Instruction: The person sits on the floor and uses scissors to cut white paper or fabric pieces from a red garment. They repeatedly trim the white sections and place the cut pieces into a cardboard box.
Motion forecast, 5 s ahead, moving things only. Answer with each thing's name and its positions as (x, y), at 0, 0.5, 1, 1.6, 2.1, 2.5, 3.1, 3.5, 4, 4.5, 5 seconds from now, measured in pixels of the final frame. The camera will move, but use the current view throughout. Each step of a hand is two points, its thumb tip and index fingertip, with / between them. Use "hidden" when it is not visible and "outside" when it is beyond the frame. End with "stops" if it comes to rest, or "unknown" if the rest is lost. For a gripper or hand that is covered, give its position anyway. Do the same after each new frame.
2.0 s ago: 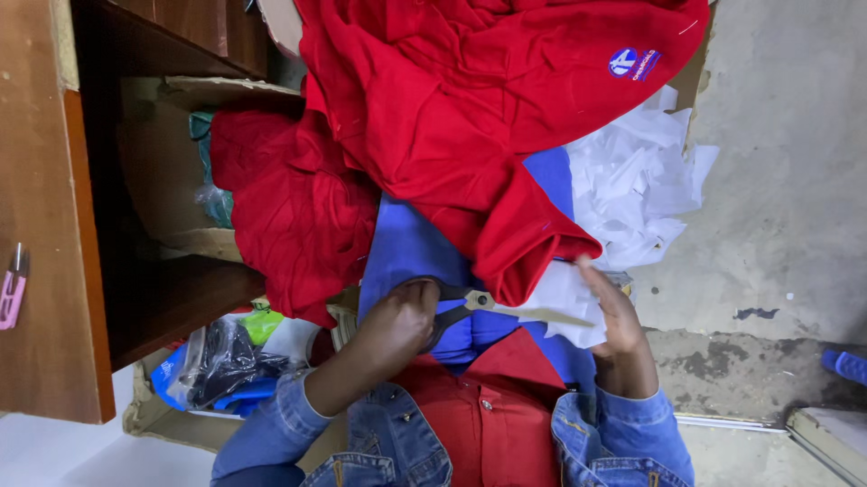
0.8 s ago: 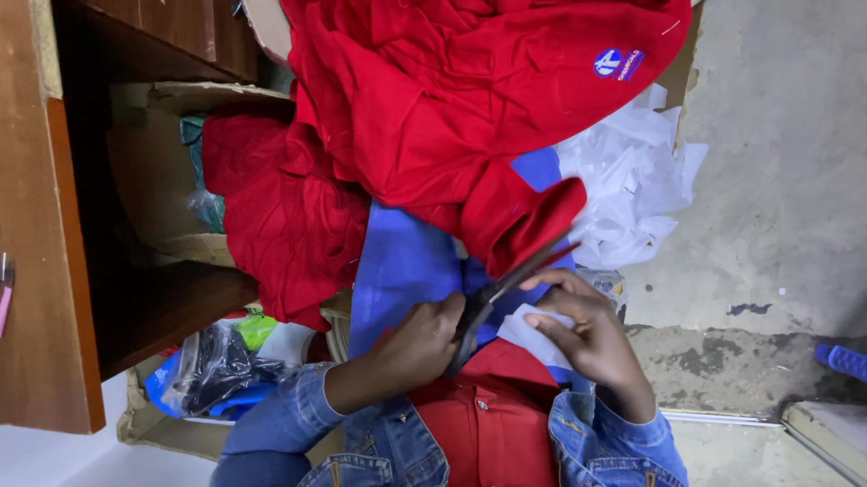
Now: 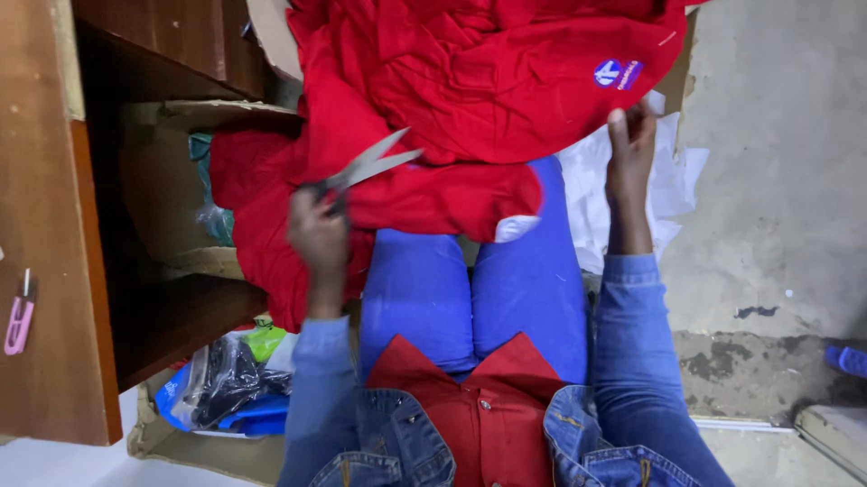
black-handled scissors: (341, 181) (288, 206) (348, 131) (21, 414) (334, 206) (400, 187) (356, 214) (377, 216) (387, 192) (394, 198) (466, 335)
red polo shirt: (400, 183) (341, 156) (345, 160) (236, 283) (278, 230) stops
red polo shirt: (576, 88) (589, 73) (538, 76) (557, 57) (535, 84) (510, 94) (466, 105) (465, 107) (466, 107) (481, 109) (474, 112)
white backing piece: hidden hidden (440, 158) (460, 108) (474, 184) (452, 249) (448, 231) (462, 256) (472, 243) (503, 257) (542, 203)
left hand: (326, 199)/(311, 189) (268, 245)/(259, 223) (369, 146)/(348, 152) (111, 336)/(75, 363) (374, 231)/(374, 221) (448, 250)/(436, 232) (417, 249)/(407, 223) (415, 242)/(396, 219) (440, 235)/(440, 219) (450, 240)/(435, 230) (446, 375)/(437, 370)
right hand: (617, 109)/(639, 94) (564, 146)/(573, 122) (436, 195)/(459, 143) (473, 147)/(477, 108) (465, 206)/(477, 180) (463, 256)/(448, 229) (491, 298)/(456, 270) (472, 266)/(476, 266) (491, 238)/(494, 216) (521, 239)/(513, 259) (577, 180)/(565, 209)

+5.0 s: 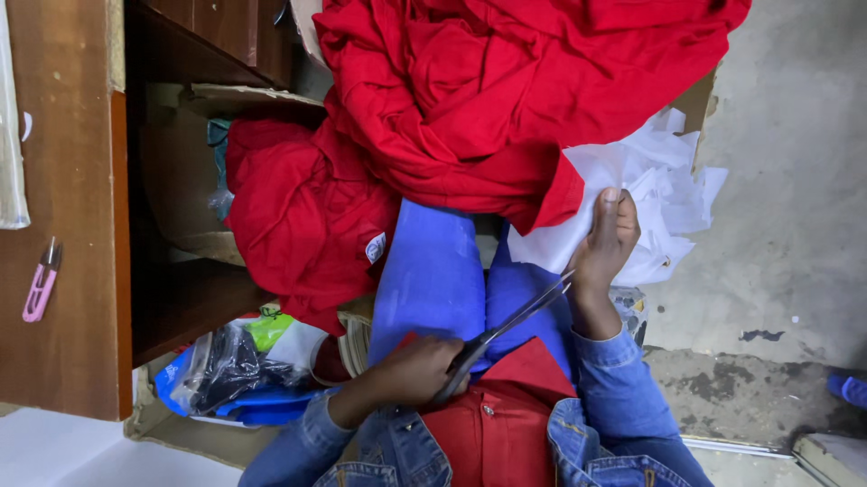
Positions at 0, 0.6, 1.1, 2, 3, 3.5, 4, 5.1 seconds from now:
black-handled scissors: (485, 338) (492, 315) (495, 319) (466, 321) (475, 323) (469, 320) (453, 327) (492, 311)
red polo shirt: (515, 115) (507, 126) (493, 137) (496, 134) (486, 135) (488, 126) (490, 122) (483, 133)
white backing piece: (576, 210) (563, 229) (532, 251) (524, 287) (551, 276) (536, 289) (572, 283) (576, 289)
left hand: (464, 377)/(454, 371) (480, 359)/(466, 352) (490, 358)/(481, 333) (444, 336)/(422, 330) (458, 369)/(445, 354) (449, 354)/(437, 345) (430, 357)/(416, 344) (460, 355)/(457, 330)
right hand: (614, 190)/(598, 218) (582, 244)/(571, 248) (556, 282)/(547, 282) (516, 269)/(510, 274) (538, 299)/(537, 310) (532, 311)/(519, 305) (568, 272)/(566, 275) (573, 293)/(571, 301)

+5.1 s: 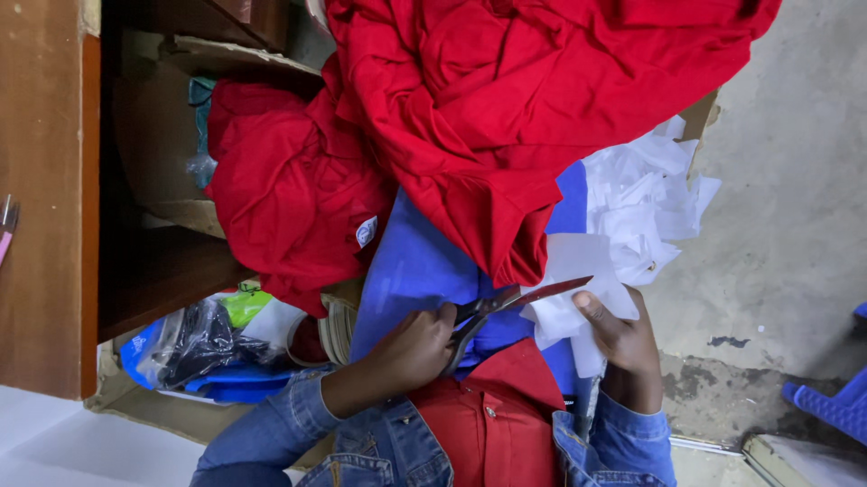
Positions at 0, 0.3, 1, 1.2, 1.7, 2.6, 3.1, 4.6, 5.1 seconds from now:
black-handled scissors: (488, 307) (489, 302) (453, 274) (468, 192) (360, 190) (153, 228) (353, 193) (424, 190) (363, 196)
red polo shirt: (494, 122) (492, 124) (494, 122) (477, 138) (404, 175) (310, 262) (262, 193) stops
red polo shirt: hidden hidden hidden hidden (629, 47) (629, 47) (590, 80) (479, 232) (494, 253)
white backing piece: (576, 291) (553, 300) (491, 323) (629, 249) hidden hidden hidden hidden hidden
left hand: (452, 350)/(450, 325) (458, 346)/(453, 317) (453, 320)/(445, 313) (483, 237)/(432, 190) (380, 223)/(366, 205) (216, 223)/(185, 239) (384, 222)/(367, 214) (445, 240)/(420, 220) (398, 235)/(362, 217)
right hand: (574, 295)/(569, 303) (553, 315)/(555, 325) (514, 317)/(518, 325) (635, 254)/(637, 271) (535, 218)/(536, 204) (432, 197)/(424, 202) (642, 79)/(656, 99) (491, 212)/(524, 144) (544, 233)/(551, 222)

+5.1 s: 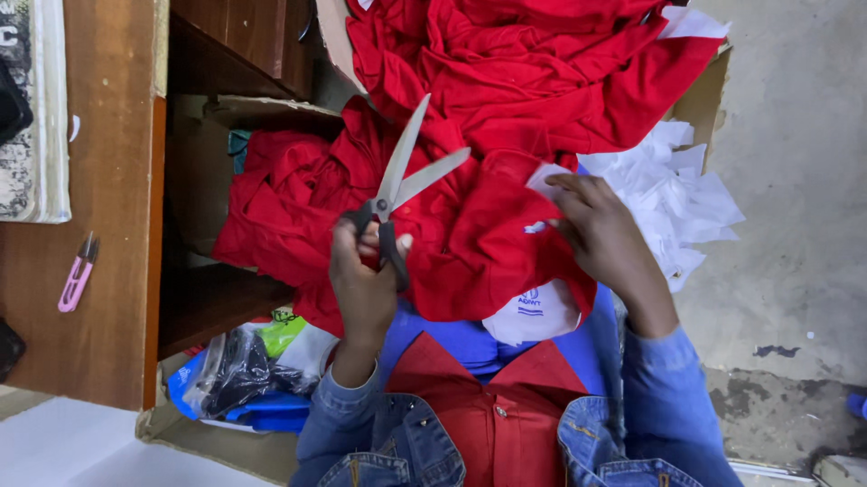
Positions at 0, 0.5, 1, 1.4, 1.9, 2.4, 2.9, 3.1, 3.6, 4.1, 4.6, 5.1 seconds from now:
black-handled scissors: (382, 207) (460, 248) (492, 269) (421, 249) (421, 236) (453, 224) (425, 206) (424, 205) (477, 234) (428, 192) (475, 180) (425, 161)
red polo shirt: (488, 223) (485, 234) (478, 247) (490, 246) (483, 218) (469, 214) (473, 211) (471, 211) (454, 202) (454, 196) (463, 197) (472, 199)
white backing piece: (547, 180) (534, 271) (523, 355) (528, 303) (537, 234) (534, 251) (521, 258) (527, 285) (555, 235) (532, 228) (529, 228) (539, 241)
left hand: (415, 240)/(382, 226) (492, 308)/(482, 291) (508, 323)/(504, 308) (460, 296)/(456, 282) (485, 278)/(462, 255) (484, 280)/(475, 253) (468, 259)/(464, 239) (465, 256)/(464, 244) (508, 276)/(500, 259) (476, 226)/(466, 215) (504, 234)/(493, 215) (469, 208)/(447, 195)
right hand: (550, 233)/(556, 222) (500, 353)/(489, 339) (525, 298)/(518, 296) (520, 298)/(520, 315) (556, 242)/(562, 280) (560, 238)/(561, 255) (520, 275)/(514, 252) (526, 288)/(526, 268) (559, 217)/(554, 216) (531, 254)/(586, 214) (481, 274)/(524, 242) (523, 234)/(525, 224)

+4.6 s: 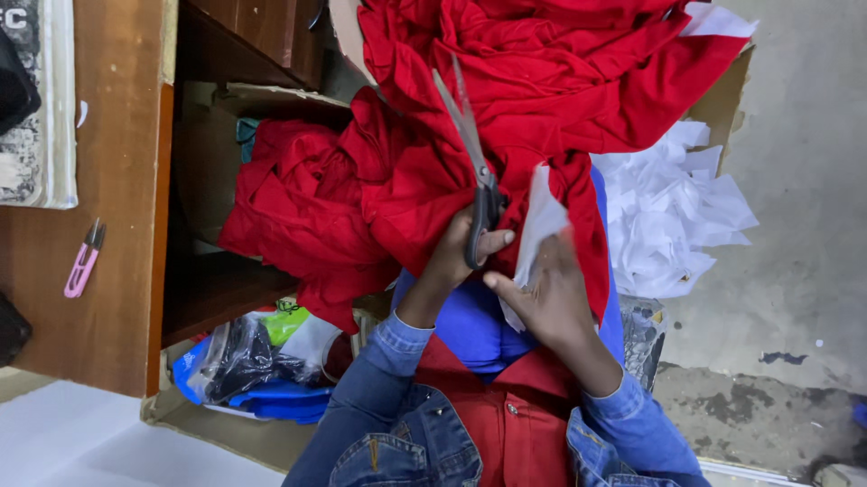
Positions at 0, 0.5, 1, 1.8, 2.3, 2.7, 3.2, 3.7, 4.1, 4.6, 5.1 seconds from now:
black-handled scissors: (485, 179) (435, 158) (462, 342) (498, 305) (500, 306) (500, 308) (499, 304) (504, 281) (475, 300) (473, 317) (460, 319)
white backing piece: (539, 230) (549, 243) (578, 211) (575, 238) (579, 242) (585, 241) (572, 246) (562, 266) (558, 289) (594, 276) (532, 272)
left hand: (513, 235)/(502, 215) (477, 207)/(456, 193) (437, 393)/(423, 389) (486, 360)/(476, 351) (493, 359)/(474, 338) (483, 366)/(468, 348) (490, 350)/(476, 337) (502, 322)/(485, 312) (438, 326)/(430, 314) (449, 354)/(441, 336) (448, 364)/(436, 349)
right hand: (488, 276)/(533, 244) (533, 235)/(535, 225) (574, 203)/(574, 184) (563, 236)/(571, 279) (575, 243)/(574, 270) (574, 241)/(584, 281) (555, 257)/(567, 233) (532, 275)/(542, 263) (574, 255)/(558, 254) (606, 269)/(595, 258) (531, 278)/(524, 284)

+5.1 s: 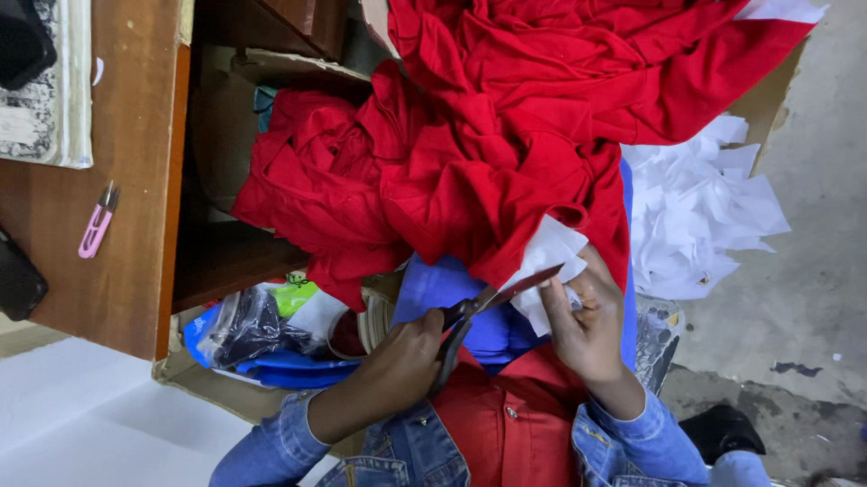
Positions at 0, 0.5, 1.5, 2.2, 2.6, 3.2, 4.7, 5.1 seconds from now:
black-handled scissors: (469, 308) (483, 305) (470, 315) (523, 248) (517, 307) (491, 305) (478, 312) (469, 320)
red polo shirt: (494, 193) (493, 199) (500, 195) (523, 192) (510, 193) (503, 198) (507, 206) (512, 194)
white backing piece: (549, 268) (553, 284) (555, 273) (581, 264) (616, 263) (602, 258) (559, 325) (565, 310)
left hand: (453, 353)/(442, 336) (465, 346)/(451, 334) (441, 333)/(424, 324) (544, 301)/(551, 269) (500, 346)/(497, 330) (467, 353)/(459, 328) (423, 320)/(427, 306) (434, 355)/(427, 334)
right hand: (547, 274)/(539, 279) (540, 290)/(539, 295) (552, 254)/(553, 259) (576, 275)/(570, 255) (619, 253)/(616, 244) (588, 263)/(582, 264) (550, 309)/(543, 299) (579, 285)/(580, 278)

